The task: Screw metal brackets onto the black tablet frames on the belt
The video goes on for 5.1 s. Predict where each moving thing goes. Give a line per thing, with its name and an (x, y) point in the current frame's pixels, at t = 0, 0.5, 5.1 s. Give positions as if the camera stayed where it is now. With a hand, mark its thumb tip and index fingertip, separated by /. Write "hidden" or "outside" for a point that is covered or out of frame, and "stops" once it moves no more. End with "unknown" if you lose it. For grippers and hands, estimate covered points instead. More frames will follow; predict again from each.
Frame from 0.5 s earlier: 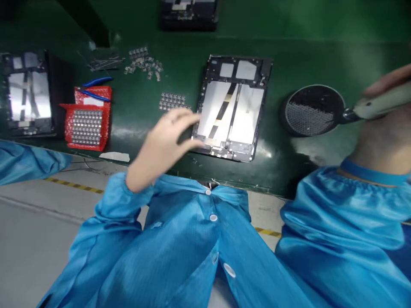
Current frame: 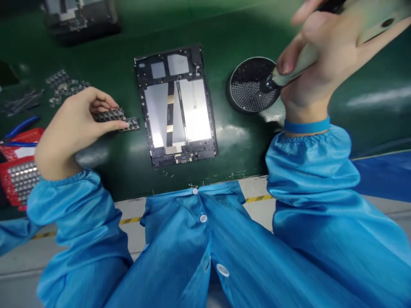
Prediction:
pale green electric screwdriver: (344, 36) hidden (346, 23)
strip of small metal brackets: (116, 120) (125, 125) (109, 127)
left hand: (134, 123)/(118, 108) (128, 114)/(124, 110) (169, 138)/(160, 115)

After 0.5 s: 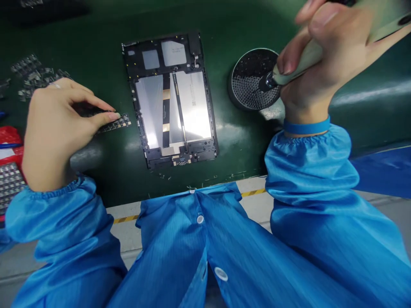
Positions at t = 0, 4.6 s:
strip of small metal brackets: (112, 123) (93, 126)
left hand: (116, 111)/(111, 106) (164, 138)/(153, 112)

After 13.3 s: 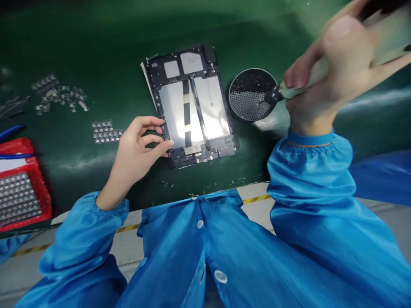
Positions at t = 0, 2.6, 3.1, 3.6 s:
pale green electric screwdriver: (360, 58) hidden hidden (353, 37)
left hand: (172, 146)/(163, 126) (178, 144)/(170, 127) (177, 141)/(166, 131) (175, 144)/(169, 134)

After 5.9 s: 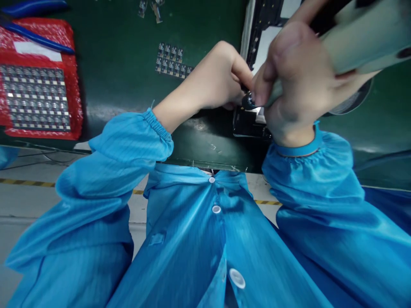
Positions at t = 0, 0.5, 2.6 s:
black tablet frame with white edge: (270, 56) (279, 74) hidden
left hand: (240, 102)/(248, 103) (247, 112)/(261, 106) (238, 72)/(255, 49)

